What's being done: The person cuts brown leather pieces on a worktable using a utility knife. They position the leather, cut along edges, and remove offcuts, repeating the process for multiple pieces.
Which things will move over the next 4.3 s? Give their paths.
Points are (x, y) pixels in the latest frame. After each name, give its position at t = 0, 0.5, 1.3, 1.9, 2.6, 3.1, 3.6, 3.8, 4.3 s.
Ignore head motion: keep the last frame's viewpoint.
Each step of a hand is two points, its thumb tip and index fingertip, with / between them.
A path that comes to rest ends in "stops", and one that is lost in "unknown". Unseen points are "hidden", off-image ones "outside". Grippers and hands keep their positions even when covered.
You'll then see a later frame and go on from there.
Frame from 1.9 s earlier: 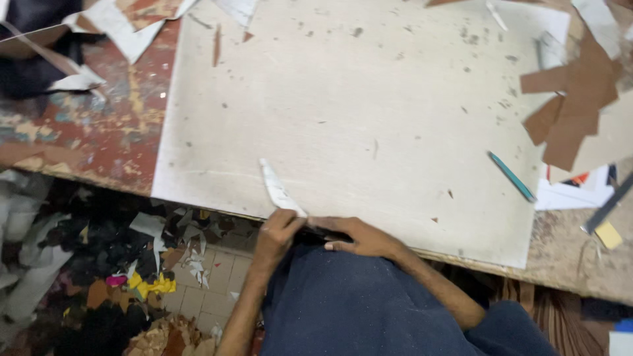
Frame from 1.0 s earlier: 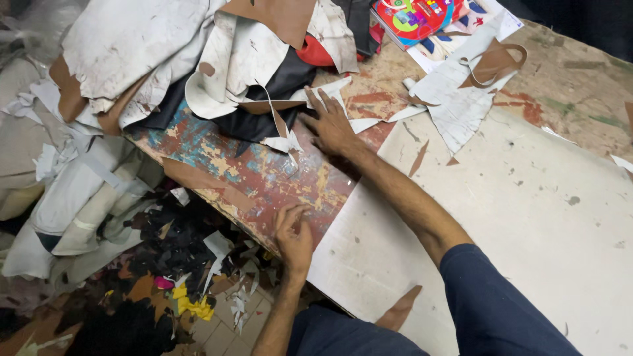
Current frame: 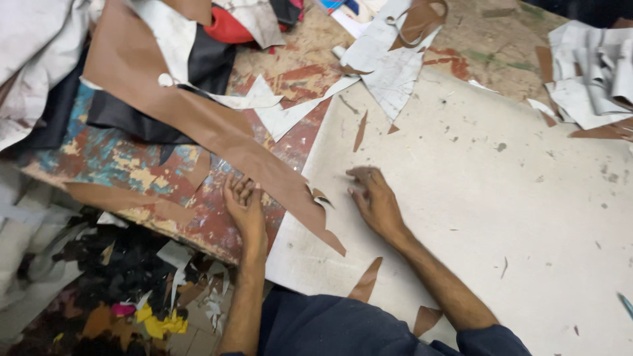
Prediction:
teal utility knife: (626, 306) (626, 306) (626, 306) (626, 306) (632, 310) outside (566, 286) (562, 281) outside
large brown leather hide with long arm: (168, 99) (155, 103) (125, 106) (125, 106) hidden hidden hidden hidden hidden
brown leather panel with white backing: (391, 59) (397, 53) (339, 269) (533, 293) (522, 284) stops
left hand: (261, 187)/(238, 173) (212, 181)/(175, 175) (329, 251)/(305, 219) (473, 229)/(478, 216) outside/(574, 324) (517, 309)/(516, 275) (593, 293)/(597, 263) (597, 293)/(596, 262) (598, 301)/(598, 272)
right hand: (353, 192)/(351, 172) (385, 114)/(385, 106) (369, 282)/(352, 270) (584, 334)/(579, 343) outside outside (574, 300)/(577, 305) (568, 296)/(568, 301) outside

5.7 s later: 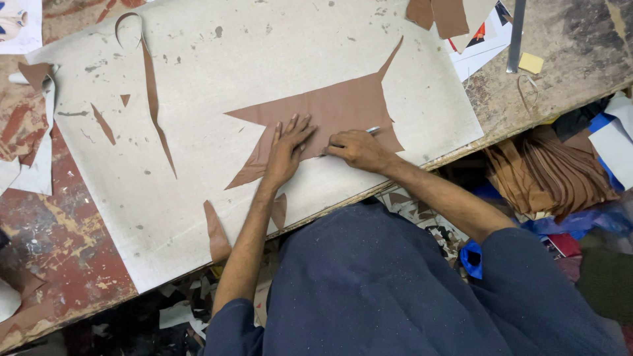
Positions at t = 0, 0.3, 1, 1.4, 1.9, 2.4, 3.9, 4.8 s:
teal utility knife: (358, 137) (348, 136) (495, 109) (372, 192) (277, 102) (300, 177) (381, 110) (451, 58)
brown leather panel with white backing: (326, 114) (326, 114) (326, 114) (326, 114) (326, 114) (326, 114) (326, 114) (348, 132)
V-shaped brown leather offcut: hidden hidden hidden hidden hidden (266, 159) (216, 106) (216, 106)
narrow pointed brown leather offcut: hidden hidden (390, 156) (353, 201) hidden hidden hidden hidden
left hand: (304, 145)/(319, 126) (313, 148)/(321, 135) (302, 143)/(324, 134) (272, 120)/(260, 102) (264, 105)/(253, 102) (266, 103)/(261, 101) (297, 145)/(289, 111) (323, 132)/(315, 123)
right hand: (335, 151)/(327, 151) (325, 153)/(316, 153) (466, 124)/(456, 117) (376, 196)/(374, 186) (276, 106)/(278, 100) (298, 179)/(297, 166) (352, 123)/(341, 114) (351, 112)/(347, 105)

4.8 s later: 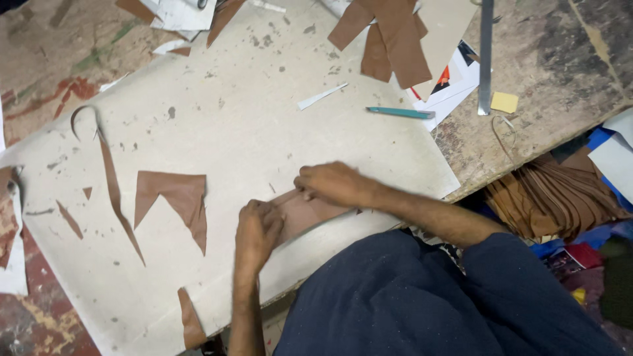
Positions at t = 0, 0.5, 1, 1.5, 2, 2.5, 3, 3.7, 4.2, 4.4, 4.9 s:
brown leather panel with white backing: (305, 213) (334, 199) (337, 185) (322, 159) (321, 133) (322, 146) (322, 151) (295, 126) (295, 116) (286, 109) hidden
bunch of brown leather strips: (402, 42) (402, 42) (404, 16) outside outside (364, 5) (363, 9) outside (360, 87) (323, 115) (338, 148)
bunch of white-backed brown leather pieces: (375, 57) (375, 57) (375, 57) (375, 57) (375, 57) (375, 57) (375, 57) (375, 57) (375, 57) (375, 57) (400, 7)
left hand: (280, 216)/(272, 206) (318, 204)/(313, 188) (332, 182)/(334, 175) (317, 156)/(312, 144) (317, 136)/(313, 126) (319, 149)/(317, 140) (317, 154)/(315, 143) (294, 134)/(289, 123) (296, 128)/(291, 113) (313, 133)/(310, 115) (338, 145)/(329, 129)
right hand: (306, 190)/(302, 183) (346, 157)/(345, 142) (411, 30)/(422, 9) outside outside outside outside outside (358, 87)/(350, 70) (324, 109)/(326, 87) (391, 2)/(400, 3)

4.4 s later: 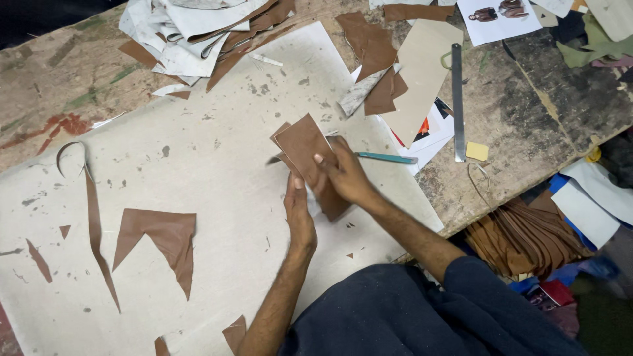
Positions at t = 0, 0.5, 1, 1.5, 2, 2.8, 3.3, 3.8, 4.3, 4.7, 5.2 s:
bunch of brown leather strips: (315, 163) (331, 193) (333, 195) (315, 181) (313, 203) (307, 183) (303, 202) (315, 168) (332, 194) (293, 99) outside
bunch of white-backed brown leather pieces: (376, 79) (388, 71) (383, 60) (368, 41) (295, 157) (302, 137) (296, 175) (305, 153) (326, 180) (285, 83) outside
long brown leather strip with flared end: (418, 13) (418, 13) (418, 13) (418, 13) (418, 13) (324, 22) (304, 162) (322, 158) (337, 211) (308, 107) outside
left hand: (305, 181)/(303, 164) (328, 193)/(320, 177) (334, 196)/(328, 179) (312, 179)/(305, 163) (296, 174)/(280, 164) (279, 142)/(285, 131) (286, 160)/(284, 149) (322, 173)/(310, 145) (339, 199)/(335, 184) (300, 85)/(288, 66) outside
right hand: (315, 159)/(318, 140) (376, 70)/(384, 71) (389, 65)/(411, 47) (368, 47)/(380, 20) (339, 88)/(329, 77) (336, 109)/(330, 85) (342, 232)/(342, 229) (377, 193)/(378, 177) (359, 207)/(362, 143) (345, 193)/(370, 153) (353, 207)/(357, 183)

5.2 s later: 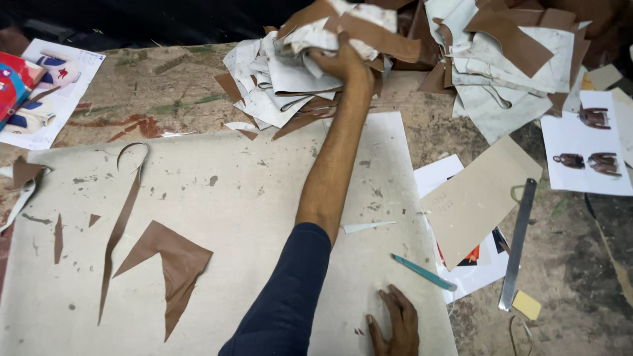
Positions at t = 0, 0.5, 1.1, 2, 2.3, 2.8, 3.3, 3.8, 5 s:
large brown leather hide with long arm: hidden hidden hidden outside outside outside outside outside (173, 252)
V-shaped brown leather offcut: (176, 257) (176, 257) (176, 257) (143, 322) outside outside outside hidden hidden
bunch of brown leather strips: (331, 30) (313, 57) (306, 61) hidden hidden hidden hidden hidden hidden
bunch of white-backed brown leather pieces: (326, 28) (322, 50) (320, 52) hidden hidden hidden hidden hidden hidden
long brown leather strip with flared end: (366, 32) (293, 48) (262, 60) hidden hidden hidden hidden hidden hidden
thin white-backed leather sliver: (367, 226) (367, 226) (367, 226) (289, 276) outside hidden hidden hidden outside
left hand: (338, 36)/(322, 43) (334, 59)/(288, 67) (308, 63)/(281, 43) (150, 334)/(148, 324) outside outside outside outside unknown
right hand: (371, 317)/(384, 293) (372, 314)/(380, 292) (370, 313)/(377, 291) (267, 328)/(261, 300) outside outside outside outside (405, 256)/(401, 251)

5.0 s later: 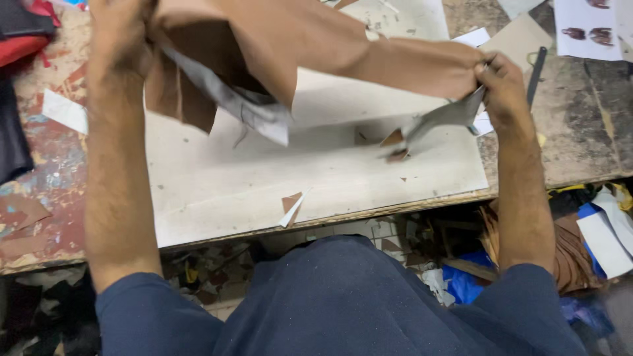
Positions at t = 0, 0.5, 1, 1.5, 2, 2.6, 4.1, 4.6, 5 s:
teal utility knife: (454, 113) (454, 113) (454, 113) (454, 113) (458, 95) (468, 70) (380, 129) (391, 131) (439, 131)
large brown leather hide with long arm: (312, 44) (263, 43) (207, 126) (217, 130) stops
right hand: (478, 66)/(476, 62) (470, 110)/(464, 97) (415, 132)/(420, 122) (373, 175)/(375, 145) (461, 104)/(467, 90) (466, 78)/(470, 75) (364, 134)/(366, 133) (374, 133)/(376, 130) (420, 131)/(422, 131)

